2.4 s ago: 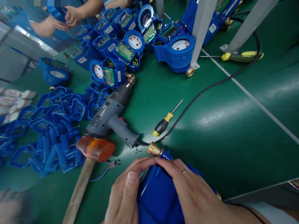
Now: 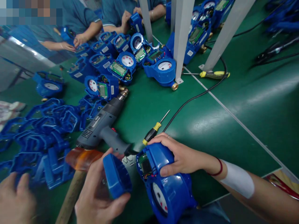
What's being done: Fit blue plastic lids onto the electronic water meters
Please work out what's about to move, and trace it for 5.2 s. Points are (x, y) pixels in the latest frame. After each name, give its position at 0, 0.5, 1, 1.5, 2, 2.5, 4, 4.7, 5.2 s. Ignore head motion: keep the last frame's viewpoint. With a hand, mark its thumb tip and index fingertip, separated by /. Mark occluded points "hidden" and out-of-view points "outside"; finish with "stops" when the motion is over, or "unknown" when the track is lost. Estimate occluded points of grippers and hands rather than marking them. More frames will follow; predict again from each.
blue electronic water meter: (164, 184) (164, 187) (169, 189) (171, 187) (174, 187) (172, 187) (173, 176) (173, 176) (183, 183)
blue plastic lid with clear window: (117, 176) (117, 177) (115, 211) (115, 211) (115, 211) (115, 211) (115, 211) (115, 211) hidden
left hand: (127, 187)/(110, 155) (127, 175)/(110, 160) (152, 175)/(147, 150) (160, 168)/(150, 142) (160, 170)/(157, 147) (160, 167)/(154, 147) (156, 168)/(147, 150) (147, 168)/(140, 148) (186, 161)/(193, 158)
right hand: (160, 180)/(148, 144) (163, 179)/(150, 144) (167, 175)/(153, 142) (167, 176)/(154, 142) (168, 175)/(155, 142) (168, 175)/(155, 141) (188, 175)/(178, 148) (188, 168)/(178, 147) (190, 167)/(181, 147)

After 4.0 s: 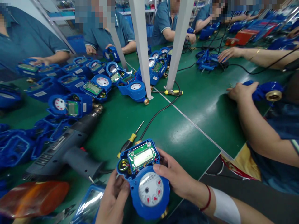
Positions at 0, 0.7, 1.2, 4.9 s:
left hand: (130, 176)/(122, 163) (119, 176)/(112, 158) (150, 156)/(155, 152) unknown
right hand: (153, 169)/(148, 151) (153, 162)/(149, 150) (155, 162)/(151, 150) (270, 65)/(246, 69)

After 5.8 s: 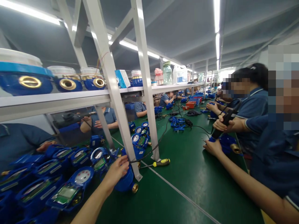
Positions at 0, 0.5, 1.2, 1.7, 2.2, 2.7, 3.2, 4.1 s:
left hand: (129, 159)/(128, 156) outside unknown
right hand: (212, 136)/(211, 140) outside outside unknown

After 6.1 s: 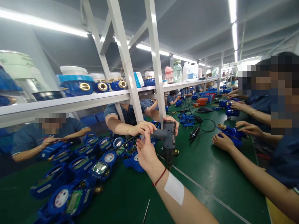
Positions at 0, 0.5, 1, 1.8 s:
gray heat gun: (167, 138) (171, 119) (168, 120) (168, 120)
right hand: (146, 132)/(141, 135) (170, 112)/(167, 114) (176, 117)/(173, 119) outside

